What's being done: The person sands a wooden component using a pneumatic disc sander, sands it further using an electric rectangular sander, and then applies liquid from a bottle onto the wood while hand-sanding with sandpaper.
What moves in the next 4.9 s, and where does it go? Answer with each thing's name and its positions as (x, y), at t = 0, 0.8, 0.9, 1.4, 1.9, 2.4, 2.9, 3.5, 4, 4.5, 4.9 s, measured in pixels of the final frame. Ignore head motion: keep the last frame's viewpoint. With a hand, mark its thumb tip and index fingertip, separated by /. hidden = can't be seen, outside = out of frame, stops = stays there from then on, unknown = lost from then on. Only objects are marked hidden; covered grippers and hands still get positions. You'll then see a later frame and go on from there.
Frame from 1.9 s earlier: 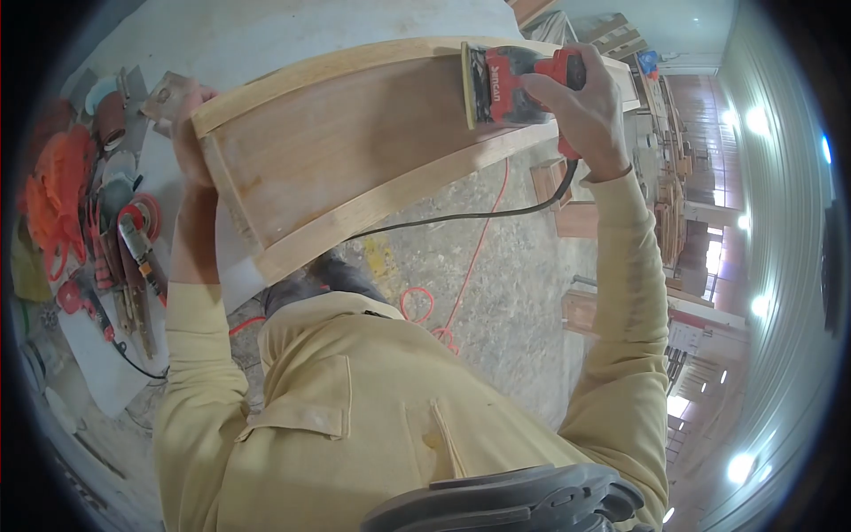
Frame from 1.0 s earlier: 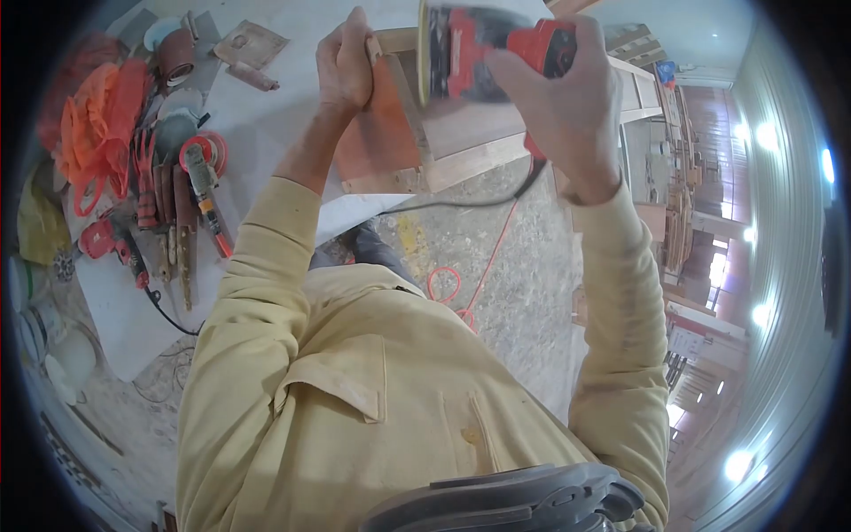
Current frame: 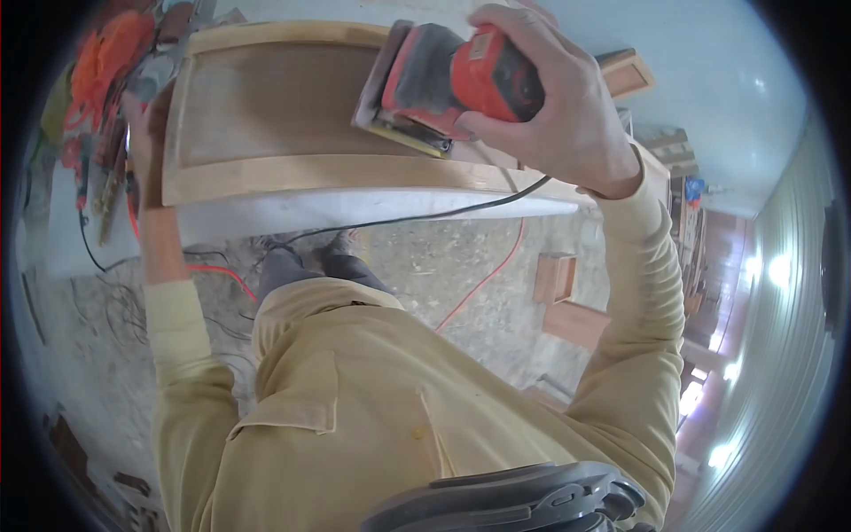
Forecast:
red and black electric rectangular sander: (445, 84) (538, 128) (549, 130) (551, 129) (564, 96) (606, 156) (589, 142) (569, 155) (503, 141) (479, 165) (481, 128)
long wooden panelled box frame: (425, 133) (574, 188) (574, 188) (574, 188) (574, 188) (574, 188) (553, 137) (468, 130) (428, 131) (393, 147) (402, 148)
left hand: (140, 91)/(188, 72) (315, 128)/(293, 99) (318, 135)/(298, 107) (320, 135)/(302, 102) (307, 137)/(288, 92) (491, 221)/(498, 179) (477, 215)/(490, 177) (334, 191)/(332, 176) (334, 179)/(324, 176) (338, 194)/(322, 187) (350, 195)/(334, 191)
right hand: (485, 94)/(488, 6) (552, 134)/(549, 77) (564, 130)/(571, 87) (561, 137)/(567, 85) (574, 103)/(589, 57) (621, 164)/(635, 119) (604, 135)/(621, 130) (579, 145)/(592, 136) (512, 125)/(538, 123) (490, 152)/(518, 141) (482, 123)/(518, 124)

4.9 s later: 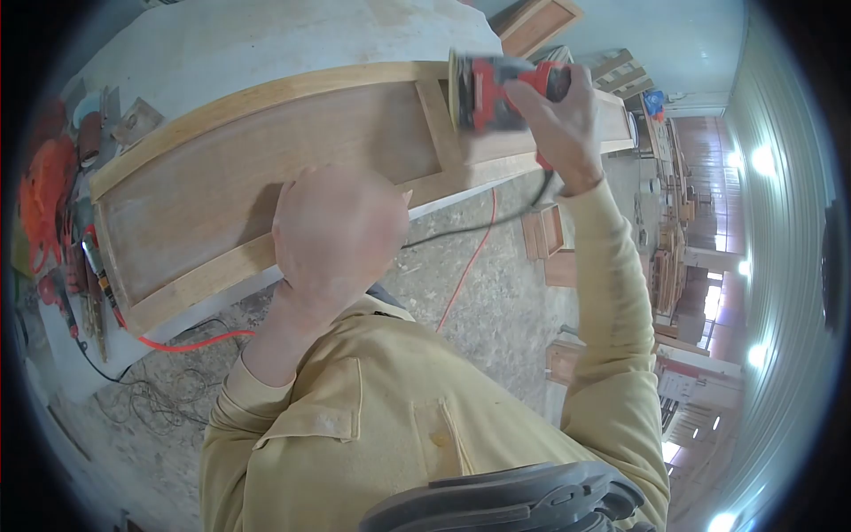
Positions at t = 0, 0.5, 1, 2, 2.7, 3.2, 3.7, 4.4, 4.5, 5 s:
red and black electric rectangular sander: (505, 93) (532, 118) (607, 104) (626, 117) (644, 142) (624, 119) (611, 117) (613, 118) stops
long wooden panelled box frame: (445, 130) (496, 129) (524, 122) (587, 134) (595, 129) (577, 121) (562, 117) (567, 117) (562, 120) (555, 125)
left hand: (395, 200)/(377, 201) (396, 171)/(378, 181) (354, 154)/(346, 157) (566, 147)/(557, 123) (598, 175)/(600, 153) (591, 161)/(595, 149) (544, 150)/(548, 146) (574, 150)/(573, 147) (574, 152)/(571, 149) (574, 156)/(569, 154)
right hand: (511, 87)/(539, 81) (549, 109)/(569, 105) (618, 107)/(627, 97) (628, 120)/(636, 101) (653, 142)/(651, 120) (632, 110)/(635, 104) (620, 110)/(623, 104) (620, 110)/(627, 102) (625, 119)/(631, 109) (623, 122)/(632, 119)

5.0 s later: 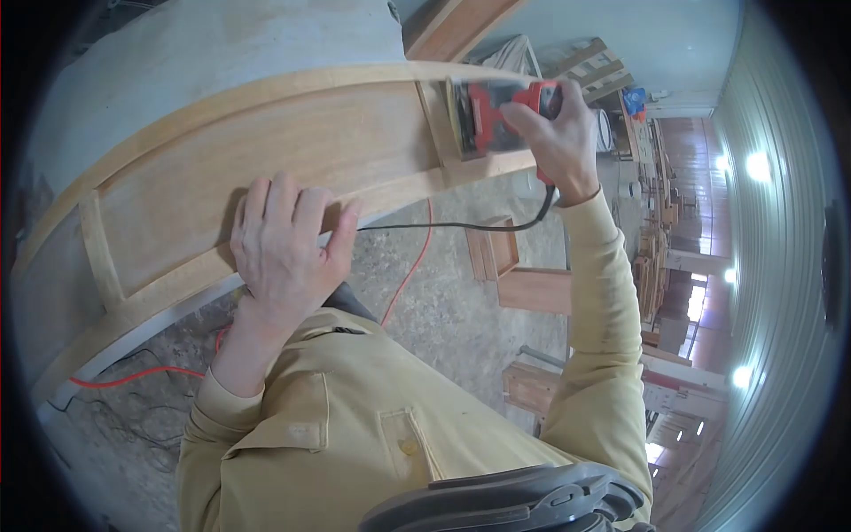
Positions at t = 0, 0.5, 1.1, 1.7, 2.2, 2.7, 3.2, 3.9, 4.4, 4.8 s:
red and black electric rectangular sander: (503, 117) (500, 117) (571, 118) (542, 116) (580, 108) (593, 124) (592, 134) (605, 118) (595, 103) (610, 115)
long wooden panelled box frame: (273, 166) (325, 144) (350, 133) (352, 134) (368, 133) (487, 145) (474, 168) (515, 148) (502, 130) (513, 128)
left hand: (351, 210)/(325, 211) (350, 193)/(332, 204) (329, 162)/(319, 198) (311, 172)/(306, 207) (358, 162)/(351, 160) (496, 126)/(481, 113) (488, 129)/(471, 114) (537, 153)/(493, 180) (518, 155)/(486, 172) (538, 95)/(531, 65)
right hand: (511, 113)/(541, 105) (520, 105)/(544, 100) (586, 113)/(591, 104) (557, 108)/(563, 91) (594, 114)/(588, 87) (597, 130)/(600, 101) (597, 130)/(607, 105) (602, 116)/(617, 104) (591, 98)/(605, 83) (620, 120)/(615, 88)

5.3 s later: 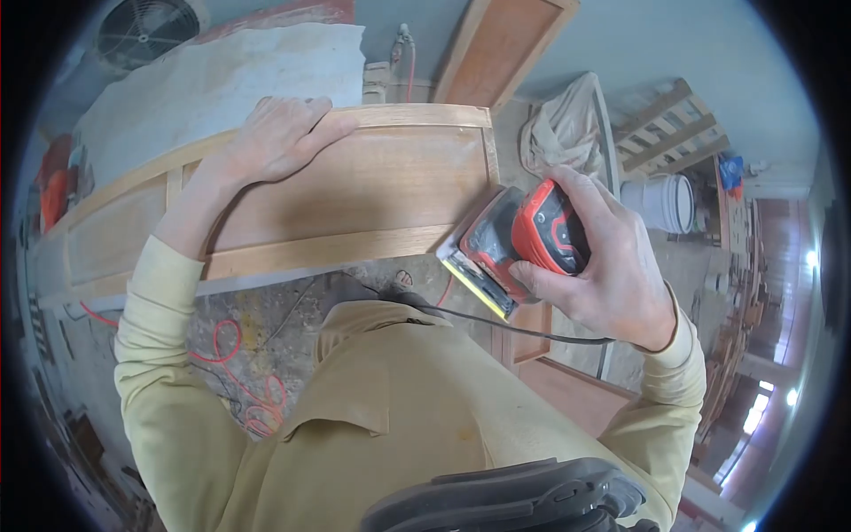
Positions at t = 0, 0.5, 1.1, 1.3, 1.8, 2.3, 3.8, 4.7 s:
red and black electric rectangular sander: (512, 243) (434, 192) (425, 142) (437, 182) (436, 181) (269, 148) (352, 181) (482, 205)
long wooden panelled box frame: (146, 219) (159, 222) (170, 189) (167, 185) (164, 192) (168, 199) (212, 222) (169, 219)
left hand: (347, 125)/(307, 129) (319, 143)/(299, 148) (311, 137)/(299, 143) (315, 132)/(301, 141) (308, 135)/(312, 144) (323, 109)/(314, 136) (239, 159)/(217, 156) (204, 301)/(217, 254)
right hand: (527, 270)/(551, 176) (439, 211)/(500, 137) (432, 159)/(496, 110) (448, 183)/(509, 141) (449, 179)/(508, 160) (261, 180)/(315, 108) (368, 166)/(421, 136) (493, 197)/(525, 169)

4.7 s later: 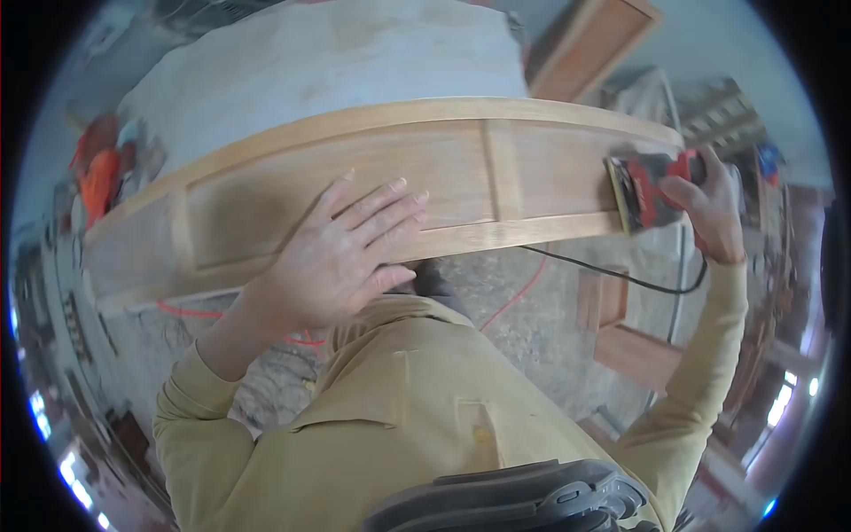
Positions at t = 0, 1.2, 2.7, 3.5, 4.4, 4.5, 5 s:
red and black electric rectangular sander: (654, 189) (296, 244) (424, 152) (312, 177) (408, 178) (415, 169) (356, 197)
long wooden panelled box frame: (339, 180) (331, 195) (357, 256) (333, 258) (342, 229) (344, 217) (224, 207)
left hand: (398, 276)/(416, 222) (146, 191)/(147, 193) (234, 207)/(267, 142) (240, 175)/(253, 142) (232, 203)/(262, 147) (238, 197)/(256, 138) (161, 283)/(154, 246)
right hand: (670, 185)/(680, 164) (294, 250)/(332, 196) (439, 142)/(495, 88) (318, 203)/(359, 113) (406, 182)/(485, 160) (411, 168)/(489, 150) (351, 192)/(396, 165)

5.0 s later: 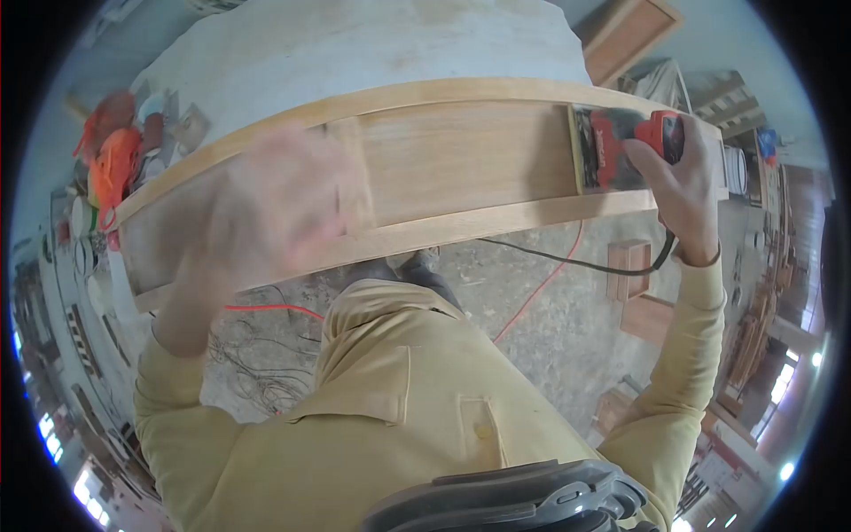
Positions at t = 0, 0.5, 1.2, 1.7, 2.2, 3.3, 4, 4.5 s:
red and black electric rectangular sander: (622, 146) (383, 88) (182, 256) (114, 281) (92, 358) (126, 373) (105, 309) (111, 289)
left hand: (335, 224)/(347, 166) (251, 173)/(257, 121) (131, 316)/(123, 301) (142, 325)/(147, 306) (192, 359)/(196, 356) (136, 361)/(133, 352) (108, 307)/(109, 311) (112, 288)/(113, 291)
right hand: (635, 142)/(653, 132) (384, 100)/(439, 61) (194, 256)/(150, 196) (116, 278)/(89, 250) (99, 361)/(72, 355) (124, 375)/(114, 363) (183, 315)/(189, 305) (193, 316)/(202, 307)

